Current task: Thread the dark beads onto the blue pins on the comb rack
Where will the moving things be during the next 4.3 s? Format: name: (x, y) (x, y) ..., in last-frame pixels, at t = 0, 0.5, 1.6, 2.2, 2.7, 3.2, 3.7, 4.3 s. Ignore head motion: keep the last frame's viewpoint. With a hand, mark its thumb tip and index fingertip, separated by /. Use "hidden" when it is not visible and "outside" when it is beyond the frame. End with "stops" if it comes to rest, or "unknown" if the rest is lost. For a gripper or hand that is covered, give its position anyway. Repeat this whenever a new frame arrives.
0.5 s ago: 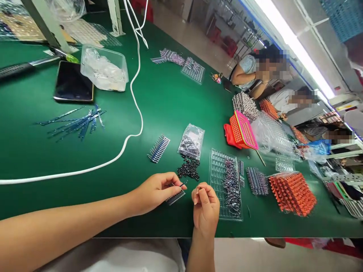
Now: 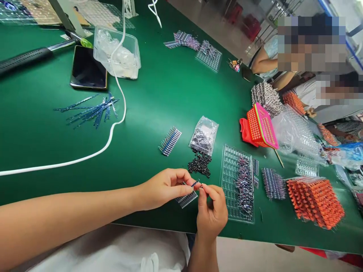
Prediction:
left hand: (197, 191)/(191, 190) (193, 192)/(191, 195) (190, 197)/(192, 201) stops

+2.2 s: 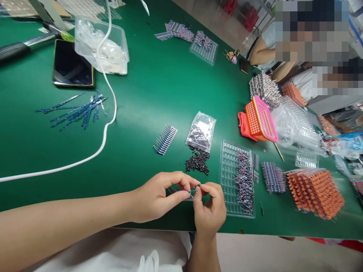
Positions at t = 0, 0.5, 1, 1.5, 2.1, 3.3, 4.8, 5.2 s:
left hand: (189, 193)/(189, 197) (189, 196)/(191, 200) (188, 197)/(191, 201) (188, 195)/(190, 199) (187, 195)/(190, 199) (192, 189)/(188, 192) (192, 185)/(188, 189) (192, 185)/(187, 188)

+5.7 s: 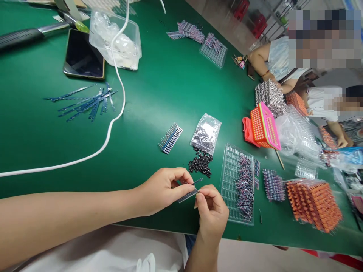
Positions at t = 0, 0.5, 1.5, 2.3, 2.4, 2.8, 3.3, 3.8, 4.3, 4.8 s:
comb rack with blue pins: (187, 195) (183, 202) (184, 198) (181, 205) stops
small pin with dark bead: (197, 192) (197, 192) (195, 193) (195, 197) (195, 196) (194, 197) stops
left hand: (196, 187)/(190, 190) (196, 190)/(190, 190) (194, 188)/(189, 192) (195, 193)/(189, 196) (195, 193)/(189, 196) (194, 194)/(188, 197) (192, 195)/(186, 199) stops
right hand: (198, 195)/(198, 195) (198, 193)/(198, 194) (197, 194)/(197, 194) (195, 196)/(195, 196) (195, 196)/(194, 196) (194, 197)/(193, 197) stops

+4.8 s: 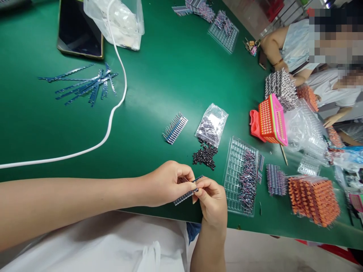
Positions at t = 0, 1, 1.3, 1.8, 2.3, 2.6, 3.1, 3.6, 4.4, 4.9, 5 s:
comb rack with blue pins: (185, 196) (188, 190) (190, 186) (194, 189) (190, 180) (189, 177) (189, 178) (188, 179) (188, 164) (183, 167) (183, 168)
small pin with dark bead: (197, 190) (199, 184) (199, 181) (201, 185) (205, 179) (207, 177) (268, 179) (259, 167) hidden hidden hidden
left hand: (196, 186)/(190, 192) (199, 181)/(193, 186) (198, 183)/(202, 177) (200, 182)/(193, 190) (201, 174)/(195, 173) (201, 170)/(194, 170) (202, 171)/(193, 173) (201, 171)/(193, 173) (194, 156)/(188, 160) (195, 159)/(188, 160) (196, 159)/(188, 161)
right hand: (196, 189)/(196, 189) (199, 185)/(198, 183) (203, 183)/(201, 182) (204, 186)/(200, 185) (212, 183)/(206, 182) (215, 182)/(208, 180) (269, 187)/(266, 182) (261, 172)/(258, 169) (202, 176)/(197, 163) (199, 176)/(196, 168) (199, 177)/(196, 170)

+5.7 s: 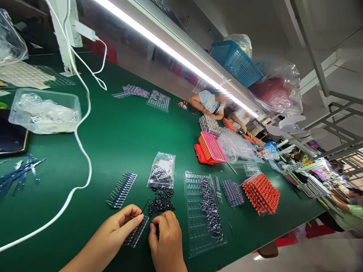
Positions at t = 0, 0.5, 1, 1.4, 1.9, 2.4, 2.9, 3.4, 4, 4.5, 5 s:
comb rack with blue pins: (136, 231) (140, 239) (142, 244) (144, 239) (145, 238) (143, 238) (142, 240) (141, 240) (141, 238) stops
left hand: (146, 213)/(141, 223) (151, 221)/(143, 228) (151, 226)/(145, 230) (151, 226)/(145, 231) (150, 229)/(148, 234) (150, 227)/(147, 232) (151, 225)/(148, 229) (150, 222)/(144, 227) (151, 219)/(143, 226) stops
right hand: (158, 227)/(152, 228) (162, 226)/(159, 231) (162, 229)/(160, 225) (161, 230)/(160, 225) (161, 228)/(159, 225) (161, 227)/(159, 225) (160, 228)/(159, 226) (160, 229)/(159, 225) (160, 228)/(156, 221) (160, 228)/(157, 221) (164, 226)/(162, 220)

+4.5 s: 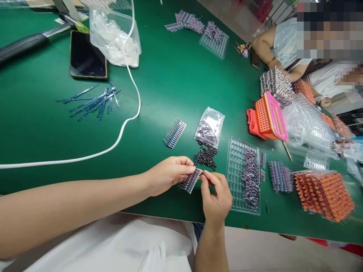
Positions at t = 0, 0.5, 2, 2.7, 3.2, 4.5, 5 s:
left hand: (199, 168)/(192, 170) (199, 167)/(192, 170) (202, 175)/(195, 178) (201, 178)/(196, 182) (202, 179)/(196, 181) (199, 169)/(192, 171) (200, 168)/(193, 169)

